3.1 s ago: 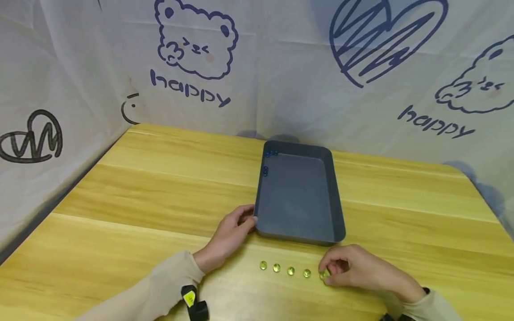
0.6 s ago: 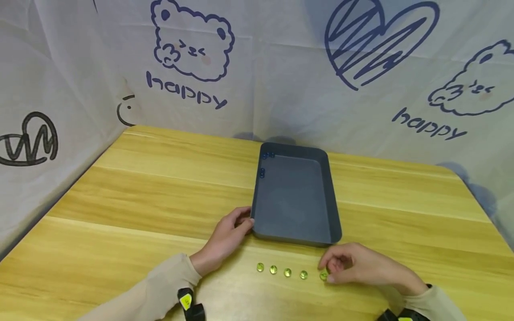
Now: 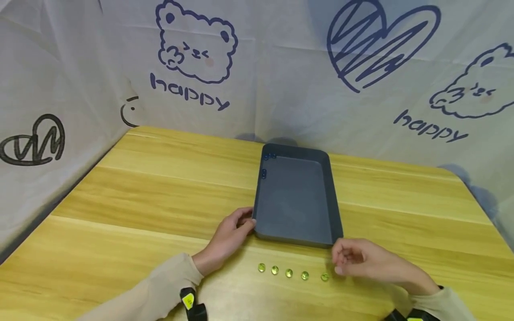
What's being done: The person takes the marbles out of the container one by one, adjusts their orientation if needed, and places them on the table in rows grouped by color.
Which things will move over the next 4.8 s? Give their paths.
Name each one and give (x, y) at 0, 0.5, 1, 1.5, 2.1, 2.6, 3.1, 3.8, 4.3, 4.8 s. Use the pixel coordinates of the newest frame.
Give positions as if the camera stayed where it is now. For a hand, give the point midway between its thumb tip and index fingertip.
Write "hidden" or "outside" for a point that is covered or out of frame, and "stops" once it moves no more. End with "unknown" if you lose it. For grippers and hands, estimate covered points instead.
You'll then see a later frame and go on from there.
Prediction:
right hand: (330, 262) (326, 245) (319, 208) (314, 192) (296, 169) (277, 165) (271, 169) (263, 176) stops

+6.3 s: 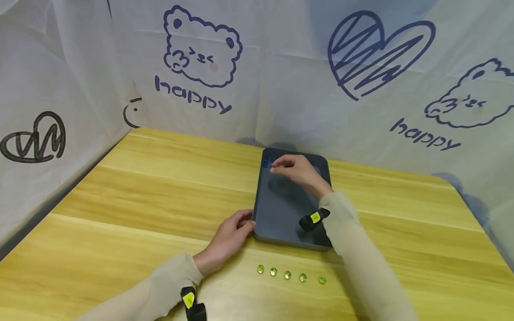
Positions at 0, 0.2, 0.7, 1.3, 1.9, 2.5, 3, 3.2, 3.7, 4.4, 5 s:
blue glass marble: (271, 168) (275, 168) (285, 175) (287, 189) (278, 209) (269, 240) (259, 257) (259, 262) (259, 285) (258, 295) (255, 294)
right hand: (270, 168) (272, 169) (281, 178) (284, 190) (275, 209) (265, 238) (257, 253) (257, 259) (256, 280) (253, 292) (250, 290)

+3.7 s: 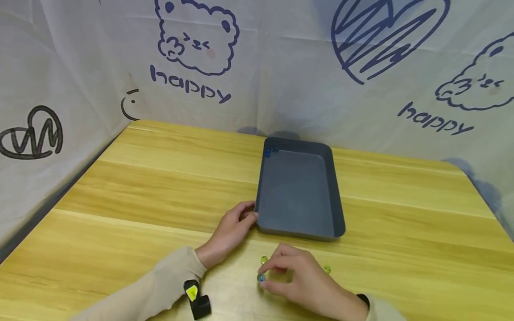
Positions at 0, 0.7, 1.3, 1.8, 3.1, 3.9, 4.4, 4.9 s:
blue glass marble: (261, 278) (261, 287) (257, 286) stops
right hand: (257, 274) (255, 284) (252, 283) (252, 282) (253, 283) (256, 281) (275, 240) (289, 180)

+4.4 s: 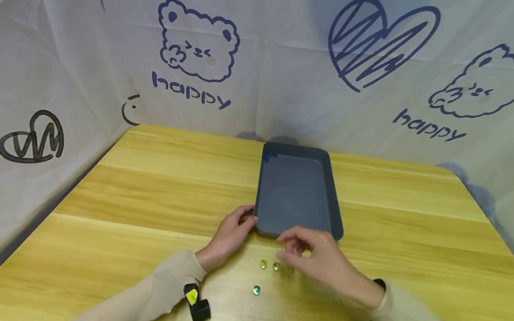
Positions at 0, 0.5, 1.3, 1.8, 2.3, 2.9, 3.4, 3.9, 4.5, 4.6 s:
blue glass marble: (266, 160) (266, 160) (266, 160) (266, 160) (267, 160) (267, 160) (266, 160) (267, 161) (273, 152) (274, 150)
right hand: (274, 243) (288, 184) (275, 157) (268, 157) (267, 159) (265, 161) (265, 161) (266, 160) (270, 153) (271, 151)

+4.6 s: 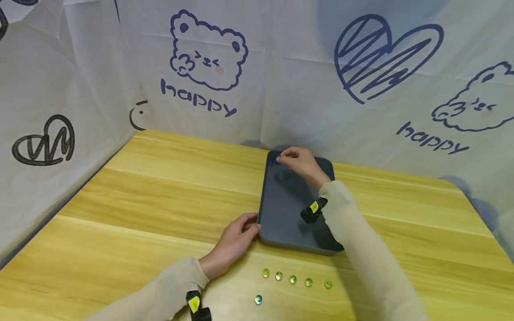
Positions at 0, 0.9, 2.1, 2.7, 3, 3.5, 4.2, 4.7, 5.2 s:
blue glass marble: (279, 158) (288, 167) (292, 205) (296, 232) (296, 247) (291, 268) (283, 303) (280, 309) (277, 302)
right hand: (275, 159) (284, 170) (288, 206) (292, 230) (292, 243) (288, 262) (280, 296) (275, 304) (273, 299)

